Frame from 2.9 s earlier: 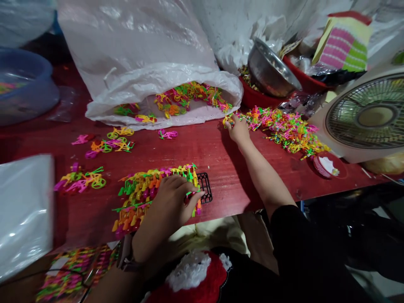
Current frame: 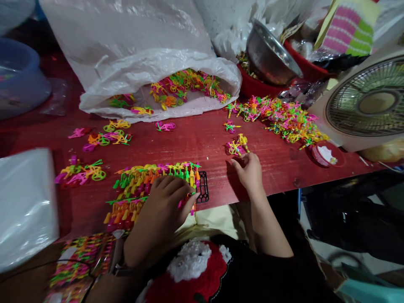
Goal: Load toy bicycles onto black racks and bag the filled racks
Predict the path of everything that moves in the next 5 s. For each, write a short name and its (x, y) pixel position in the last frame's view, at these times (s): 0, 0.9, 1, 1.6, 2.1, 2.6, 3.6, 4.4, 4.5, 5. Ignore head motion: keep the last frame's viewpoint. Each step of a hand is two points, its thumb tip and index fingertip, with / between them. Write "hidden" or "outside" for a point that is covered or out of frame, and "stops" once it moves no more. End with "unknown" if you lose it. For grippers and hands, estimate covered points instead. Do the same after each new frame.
black rack loaded with toy bicycles: (156, 192) (164, 185) (163, 186) (161, 188) (159, 190) (158, 190) (156, 193) (152, 193) (153, 193) (158, 187)
yellow toy bicycle: (239, 147) (227, 178) (213, 187) (201, 193) (199, 195) (198, 198) hidden hidden hidden hidden
yellow and pink toy bicycle: hidden (224, 152) (224, 152) (224, 152) (224, 152) (224, 152) (207, 175) (199, 176) (197, 174) hidden
pink toy bicycle: hidden (223, 155) (223, 155) (223, 155) (223, 155) (223, 155) (223, 155) (223, 155) (222, 157) (206, 183)
left hand: (195, 195)/(193, 196) (195, 190)/(193, 185) (196, 190)/(193, 186) (192, 187)/(191, 189) (202, 185)/(203, 186) (199, 187)/(200, 189) (194, 196)/(195, 198) (194, 194)/(194, 196) (194, 190)/(193, 193) (195, 181)/(195, 180)
right hand: (234, 160)/(240, 159) (216, 182)/(215, 177) (202, 192)/(200, 189) (204, 198)/(198, 197) (200, 193)/(196, 196) (198, 194)/(196, 196) (204, 179)/(196, 176) (230, 160)/(219, 151) (234, 156)/(225, 148) (200, 190)/(198, 186)

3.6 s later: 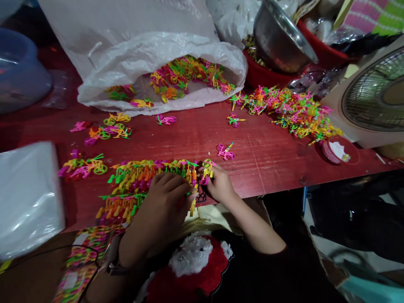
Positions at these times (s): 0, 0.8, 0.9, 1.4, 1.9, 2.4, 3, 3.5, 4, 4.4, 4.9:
black rack loaded with toy bicycles: (153, 189) (148, 190) (150, 190) (156, 183) (155, 182) (154, 184) (154, 180) (150, 180) (147, 183) (149, 182) (150, 180)
yellow and pink toy bicycle: (207, 171) (198, 172) (195, 170) hidden hidden hidden hidden hidden hidden hidden hidden
pink toy bicycle: (225, 152) (225, 152) (223, 152) (206, 179) (201, 190) (202, 190) (200, 185) (196, 182) (196, 182) hidden hidden
green and pink toy bicycle: (235, 120) (235, 120) (235, 120) (235, 120) (235, 120) (233, 119) (205, 153) (197, 160) (196, 158) (196, 157) hidden
green and yellow toy bicycle: hidden hidden hidden hidden hidden hidden hidden hidden (236, 99) (236, 102) (239, 146)
left hand: (192, 193)/(194, 195) (193, 191)/(193, 193) (192, 187)/(191, 190) (194, 178)/(194, 177) (203, 177)/(203, 177) (203, 180)/(200, 180) (202, 184)/(197, 175) (199, 184)/(196, 174) (202, 184)/(198, 170) (202, 181)/(197, 168) (200, 179)/(197, 167)
right hand: (204, 175)/(196, 172) (232, 155)/(221, 146) (236, 152)/(227, 143) (200, 186)/(198, 183) (198, 192)/(193, 184) (244, 123)/(239, 117) (200, 164)/(197, 159) (196, 169)/(195, 166) (223, 125)/(220, 121) (231, 115)/(230, 117) (241, 157)/(240, 157)

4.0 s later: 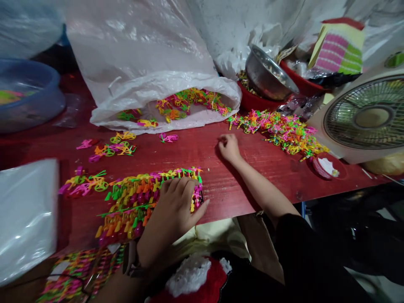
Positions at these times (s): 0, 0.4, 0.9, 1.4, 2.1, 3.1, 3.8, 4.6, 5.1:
black rack loaded with toy bicycles: (151, 201) (152, 200) (155, 197) (163, 194) (155, 195) (173, 188) (174, 183) stops
green and yellow toy bicycle: (232, 121) (232, 124) (236, 163) (210, 194) (199, 196) hidden hidden hidden hidden
clear plastic bag: hidden hidden hidden hidden hidden hidden outside outside (146, 271)
left hand: (203, 200)/(199, 187) (203, 198)/(199, 185) (201, 196)/(198, 184) (203, 199)/(201, 185) (203, 196)/(203, 188) (155, 187)/(140, 170) (43, 233)/(56, 235) outside outside/(73, 299)
right hand: (221, 143)/(218, 140) (228, 135)/(227, 136) (238, 173)/(237, 173) (205, 198)/(199, 196) (205, 203)/(198, 201) (182, 238)/(181, 237) (180, 230)/(171, 219) (176, 247)/(169, 232) (206, 233)/(200, 227)

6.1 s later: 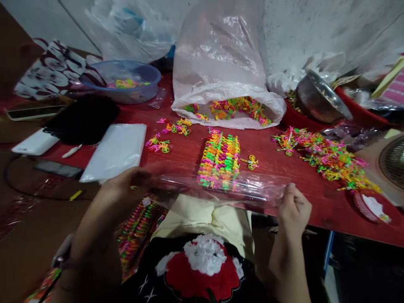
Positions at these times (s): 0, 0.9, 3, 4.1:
black rack loaded with toy bicycles: (220, 162) (220, 162) (223, 169) (219, 183)
clear plastic bag: (218, 189) (211, 223) (215, 211) (212, 224)
right hand: (288, 184)/(282, 201) (230, 233)/(224, 234) (239, 196)/(236, 187) (243, 202)/(241, 201)

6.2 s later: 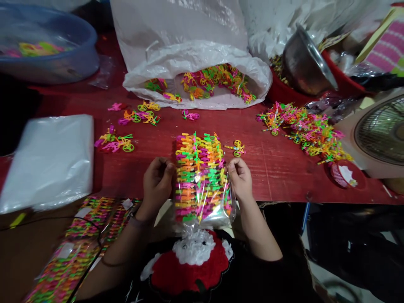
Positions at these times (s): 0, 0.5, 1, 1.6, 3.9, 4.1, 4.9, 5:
black rack loaded with toy bicycles: (201, 178) (202, 181) (203, 194) (199, 183) hidden hidden hidden hidden
clear plastic bag: (203, 200) (202, 197) (202, 210) (199, 200) hidden hidden hidden hidden
left hand: (174, 163)/(171, 169) (175, 158)/(175, 161) (172, 172)/(171, 175) (178, 157)/(178, 163) unknown
right hand: (229, 163)/(229, 168) (229, 161)/(227, 165) (229, 176)/(229, 180) (227, 161)/(227, 164) unknown

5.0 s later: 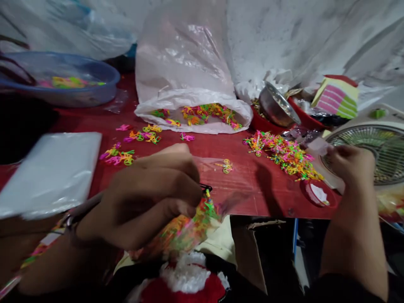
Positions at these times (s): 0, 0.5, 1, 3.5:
black rack loaded with toy bicycles: (182, 227) hidden hidden (50, 265)
clear plastic bag: (193, 210) (82, 274) hidden (50, 265)
left hand: (200, 202)/(196, 214) (145, 205)/(148, 220) outside unknown
right hand: (323, 150)/(331, 156) (167, 237)/(165, 239) (8, 216)/outside (113, 222)/(113, 225)

